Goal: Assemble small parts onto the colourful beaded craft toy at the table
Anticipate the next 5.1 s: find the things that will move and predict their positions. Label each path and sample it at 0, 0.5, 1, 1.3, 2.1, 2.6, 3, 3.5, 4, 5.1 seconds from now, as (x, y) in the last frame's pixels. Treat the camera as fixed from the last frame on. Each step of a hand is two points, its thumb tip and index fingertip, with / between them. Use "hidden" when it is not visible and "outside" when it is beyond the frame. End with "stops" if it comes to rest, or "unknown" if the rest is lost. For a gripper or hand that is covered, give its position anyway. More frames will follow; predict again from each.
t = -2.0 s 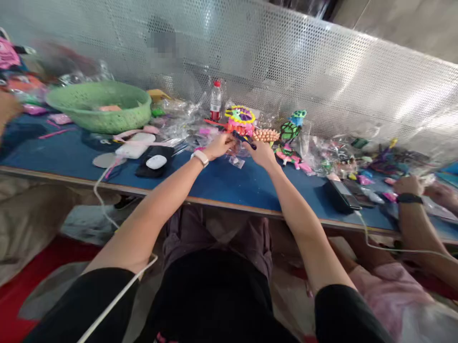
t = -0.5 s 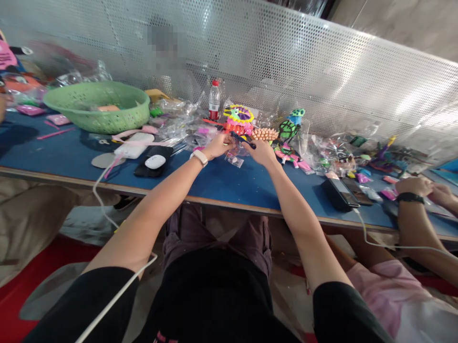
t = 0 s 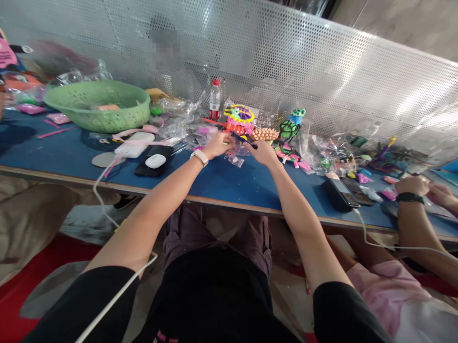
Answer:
dark blue-handled pliers: (245, 141) (245, 142) (244, 141) (244, 141) (242, 141) (243, 141) (244, 140) (245, 140) (247, 137) (251, 162)
right hand: (243, 142)/(248, 151) (243, 143)/(246, 151) (242, 144)/(246, 153) (242, 144)/(246, 152) (242, 142)/(247, 152) (240, 141)/(248, 150) (242, 141)/(249, 148) (242, 142)/(247, 142) (246, 138)/(253, 135) (242, 142)/(238, 139)

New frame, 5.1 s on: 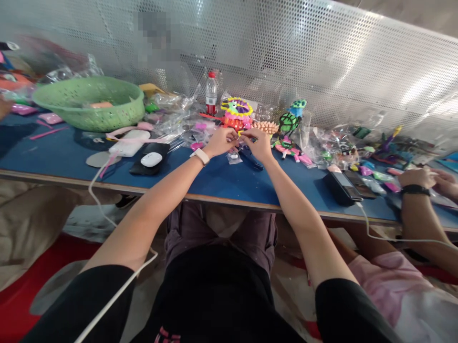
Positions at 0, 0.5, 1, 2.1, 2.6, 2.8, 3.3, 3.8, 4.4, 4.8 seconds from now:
dark blue-handled pliers: (250, 157) (250, 157) (250, 157) (250, 157) (250, 157) (250, 157) (249, 157) (232, 138) (229, 148) (229, 148)
thin metal wire piece: (239, 136) (242, 140) (239, 138) (239, 139) (235, 137) (234, 138) (227, 128) (219, 122) (232, 130) (232, 130)
left hand: (240, 144)/(237, 141) (240, 145)/(238, 143) (243, 143)/(238, 143) (238, 140)/(235, 140) (241, 137)/(234, 138) (236, 137)/(232, 136) (226, 130)/(225, 128) (219, 122)/(216, 121) (232, 129)/(229, 128) (232, 123)/(229, 128)
right hand: (241, 137)/(236, 134) (239, 132)/(241, 137) (239, 138)/(233, 140) (238, 136)/(240, 140) (233, 211)/(231, 216) (225, 203)/(221, 203) (249, 157)/(249, 155) (230, 140)/(231, 139) (225, 136)/(230, 134) (229, 138)/(233, 134)

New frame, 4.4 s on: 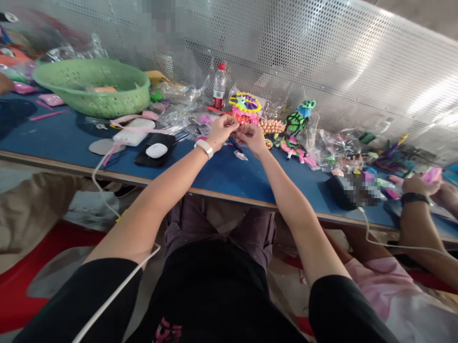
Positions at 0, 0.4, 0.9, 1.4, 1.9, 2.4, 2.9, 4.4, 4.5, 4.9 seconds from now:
left hand: (238, 124)/(235, 123) (239, 118)/(235, 123) (237, 118)/(234, 125) (231, 112)/(228, 117) (237, 116)/(233, 120) (243, 126)/(235, 125) (243, 125)/(235, 122) (235, 117)/(230, 121) stops
right hand: (230, 131)/(236, 129) (235, 133)/(238, 130) (235, 135)/(239, 128) (237, 134)/(243, 128) (241, 125)/(245, 124) (238, 128)/(243, 125) (240, 127)/(245, 127) (247, 118)/(253, 123) (248, 117)/(255, 123) (250, 118)/(257, 124)

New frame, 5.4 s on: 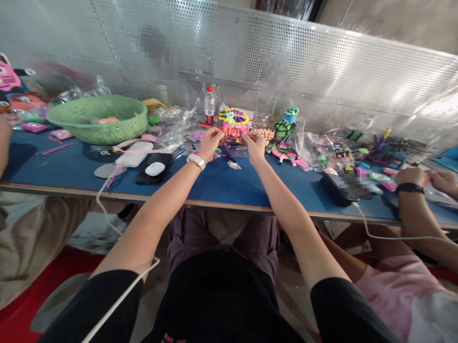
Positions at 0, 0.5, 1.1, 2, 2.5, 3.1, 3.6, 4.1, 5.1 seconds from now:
left hand: (224, 134)/(221, 135) (225, 133)/(219, 137) (227, 131)/(220, 137) (235, 139)/(229, 138) (236, 140)/(229, 139) (240, 142)/(233, 144) stops

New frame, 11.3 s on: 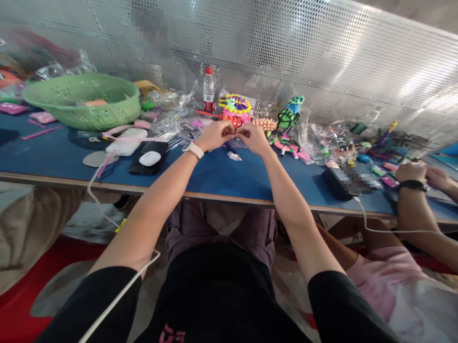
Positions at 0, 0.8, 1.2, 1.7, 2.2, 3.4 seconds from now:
thin metal wire piece: (235, 133) (234, 132) (233, 139) (231, 143) stops
left hand: (234, 138)/(233, 136) (236, 135)/(231, 136) (238, 143)/(228, 143) (234, 150)/(227, 152) (235, 146)/(225, 150) (234, 147)/(224, 149)
right hand: (234, 135)/(233, 137) (232, 135)/(233, 137) (230, 137)/(232, 140) (227, 146)/(230, 146) stops

